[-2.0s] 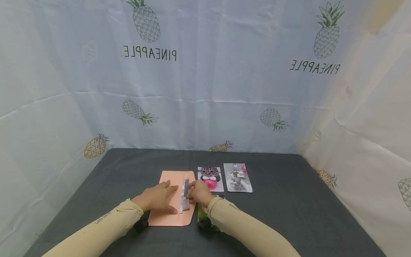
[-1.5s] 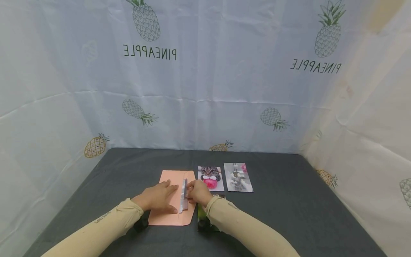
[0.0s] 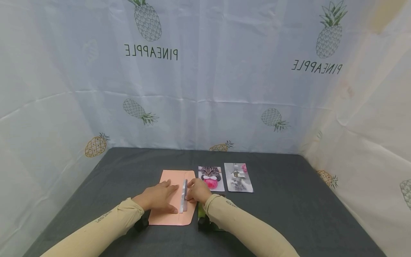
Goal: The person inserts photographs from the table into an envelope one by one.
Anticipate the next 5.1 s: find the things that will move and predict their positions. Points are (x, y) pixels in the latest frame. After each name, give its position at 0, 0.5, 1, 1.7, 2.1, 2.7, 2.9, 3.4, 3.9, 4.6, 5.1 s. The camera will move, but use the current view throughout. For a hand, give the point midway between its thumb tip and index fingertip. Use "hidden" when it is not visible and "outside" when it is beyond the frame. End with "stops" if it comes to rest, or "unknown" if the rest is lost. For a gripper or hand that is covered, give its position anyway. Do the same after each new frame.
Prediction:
tiger cub photograph with green background: (203, 215) (203, 215) (203, 215) (203, 215) (203, 215) (203, 215) (203, 215) (212, 213) (213, 215) (218, 209) (214, 193)
right hand: (185, 196) (185, 196) (187, 192) (218, 194) (228, 207) (225, 204) (225, 205) (225, 206) (224, 205) (227, 192) (224, 179)

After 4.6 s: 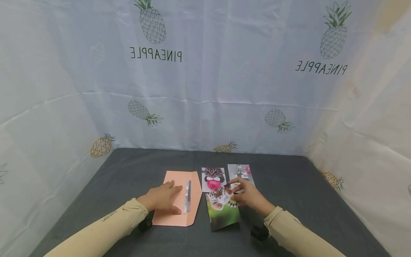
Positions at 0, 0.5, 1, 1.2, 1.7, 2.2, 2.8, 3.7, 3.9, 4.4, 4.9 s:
tiger cub photograph with green background: (222, 208) (219, 193) (208, 189) (207, 188) (203, 188) (203, 187) (201, 190) (202, 191) (203, 191) (202, 194) (199, 194)
right hand: (230, 193) (227, 180) (218, 175) (215, 175) (210, 173) (209, 173) (206, 177) (209, 186) (210, 188) (207, 190) (203, 193)

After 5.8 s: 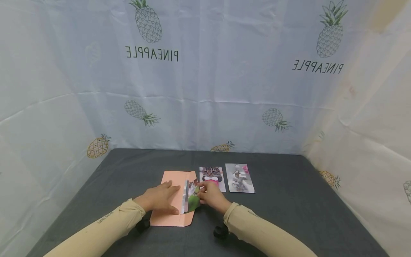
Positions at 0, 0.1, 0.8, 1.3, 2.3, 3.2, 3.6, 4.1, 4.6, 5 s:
right hand: (196, 194) (196, 194) (191, 197) (190, 197) (187, 199) (186, 200) (187, 200) (187, 200) (187, 195) (209, 172)

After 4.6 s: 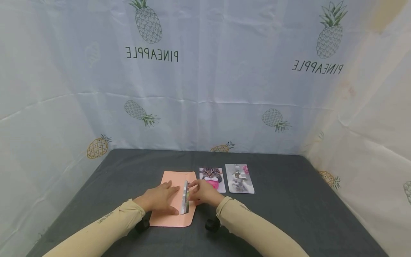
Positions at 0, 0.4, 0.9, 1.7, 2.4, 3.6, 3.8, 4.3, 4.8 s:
pale grey photograph with pink corner: (240, 178) (240, 178) (240, 178) (240, 178) (238, 178) (241, 182) (242, 182) (231, 179) (215, 185)
right hand: (187, 196) (209, 172) (242, 160) (246, 169) (245, 171) (248, 170) (249, 169) (241, 167) (226, 171)

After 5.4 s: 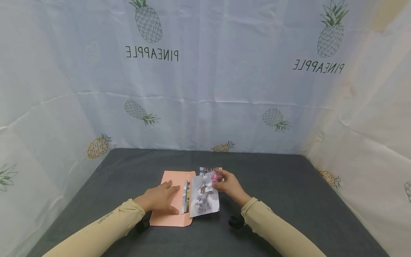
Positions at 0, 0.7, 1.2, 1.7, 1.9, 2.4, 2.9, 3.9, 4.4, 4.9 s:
pale grey photograph with pink corner: (204, 194) (202, 193) (202, 192) (201, 193) (201, 193) (198, 194) (196, 195) (196, 196) stops
right hand: (213, 180) (210, 179) (208, 176) (206, 177) (206, 178) (203, 180) (203, 181) (204, 194) (200, 195) (195, 196)

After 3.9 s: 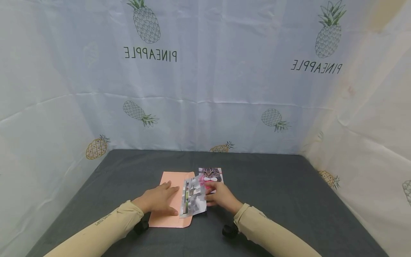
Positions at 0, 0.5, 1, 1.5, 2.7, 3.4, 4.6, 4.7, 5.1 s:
right hand: (203, 194) (198, 196) (194, 196) (193, 198) (186, 200) (186, 200) (219, 173) stops

